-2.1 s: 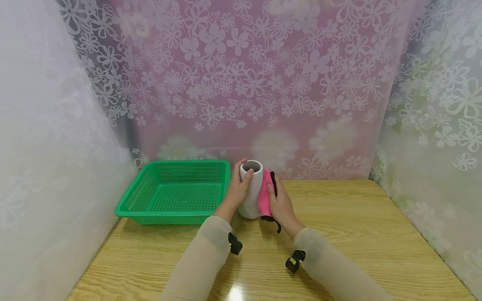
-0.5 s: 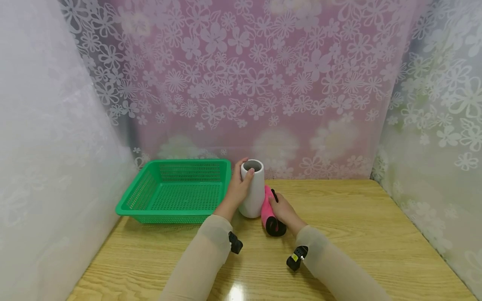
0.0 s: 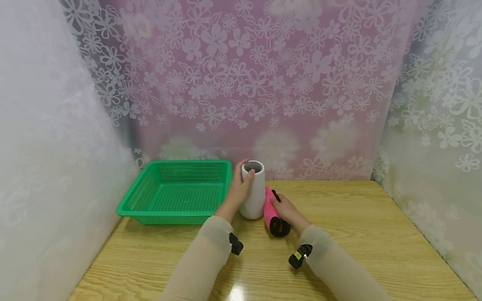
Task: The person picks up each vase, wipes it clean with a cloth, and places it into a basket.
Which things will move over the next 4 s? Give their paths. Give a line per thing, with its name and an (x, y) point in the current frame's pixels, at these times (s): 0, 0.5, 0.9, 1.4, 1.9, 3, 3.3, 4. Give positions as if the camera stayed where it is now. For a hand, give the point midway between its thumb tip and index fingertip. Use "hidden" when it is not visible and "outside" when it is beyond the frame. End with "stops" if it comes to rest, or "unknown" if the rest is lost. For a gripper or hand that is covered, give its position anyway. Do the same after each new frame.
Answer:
pink cloth with black trim: (273, 213) (277, 212) (280, 201) (280, 194) (281, 191) (279, 187) (278, 186) (269, 185)
right hand: (277, 194) (280, 192) (283, 182) (284, 173) (286, 170) (284, 167) (284, 167) (276, 167)

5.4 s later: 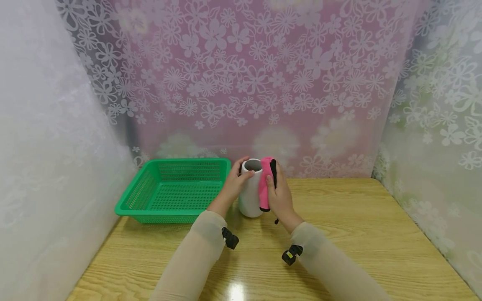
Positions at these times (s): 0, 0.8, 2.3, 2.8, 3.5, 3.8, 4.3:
pink cloth with black trim: (267, 184) (266, 192) (269, 208) (273, 202) (274, 185) (272, 177) (265, 178)
right hand: (276, 167) (278, 173) (279, 192) (282, 184) (284, 165) (283, 158) (275, 164)

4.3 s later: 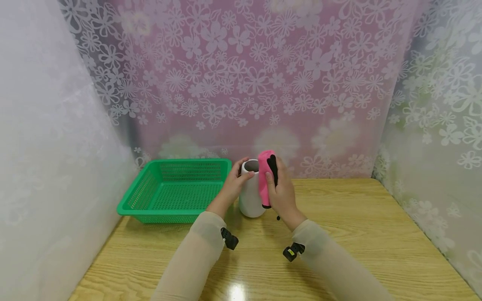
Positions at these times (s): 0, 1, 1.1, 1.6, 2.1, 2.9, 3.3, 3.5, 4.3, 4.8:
pink cloth with black trim: (266, 178) (267, 189) (267, 191) (268, 199) (268, 207) (276, 211) (279, 203) (280, 200) (280, 186) (277, 175)
right hand: (275, 163) (278, 172) (278, 174) (280, 182) (280, 188) (280, 195) (283, 186) (284, 180) (285, 165) (284, 155)

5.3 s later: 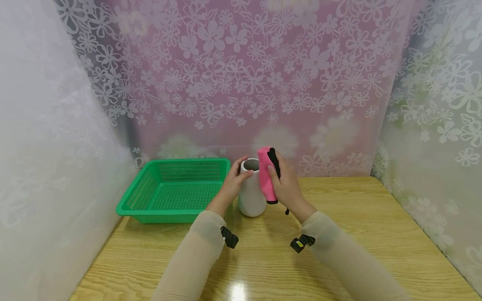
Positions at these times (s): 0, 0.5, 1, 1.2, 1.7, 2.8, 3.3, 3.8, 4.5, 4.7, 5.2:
pink cloth with black trim: (267, 176) (266, 177) (267, 180) (268, 182) (269, 190) (274, 210) (278, 204) (278, 194) (277, 190) (278, 189) (279, 186)
right hand: (274, 158) (273, 160) (276, 163) (276, 164) (277, 171) (277, 194) (282, 183) (284, 173) (285, 170) (285, 169) (287, 167)

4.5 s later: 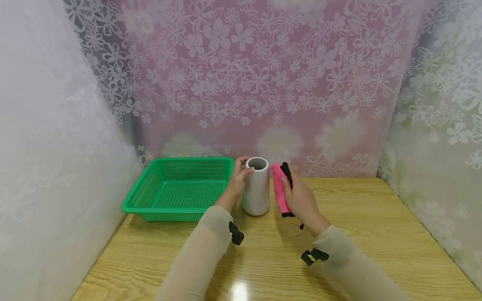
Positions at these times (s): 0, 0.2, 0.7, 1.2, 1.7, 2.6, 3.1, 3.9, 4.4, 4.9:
pink cloth with black trim: (282, 190) (282, 189) (284, 186) (283, 184) (278, 181) (269, 180) (269, 181) (271, 189) (273, 200) (273, 205)
right hand: (289, 170) (290, 170) (292, 167) (292, 166) (287, 163) (275, 163) (279, 163) (281, 167) (281, 178) (281, 183)

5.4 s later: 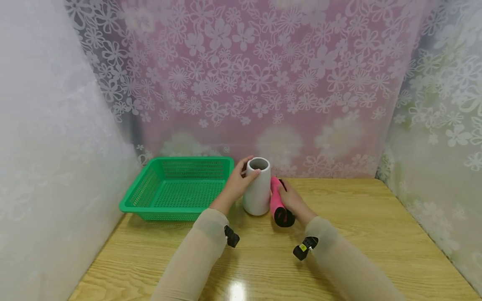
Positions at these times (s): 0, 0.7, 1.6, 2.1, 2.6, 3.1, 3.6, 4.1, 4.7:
pink cloth with black trim: (279, 203) (284, 183) (271, 179) (271, 182) (272, 189) (272, 201) (274, 207) (277, 208) (281, 209)
right hand: (286, 180) (292, 159) (279, 162) (281, 165) (283, 169) (282, 178) (282, 185) unknown

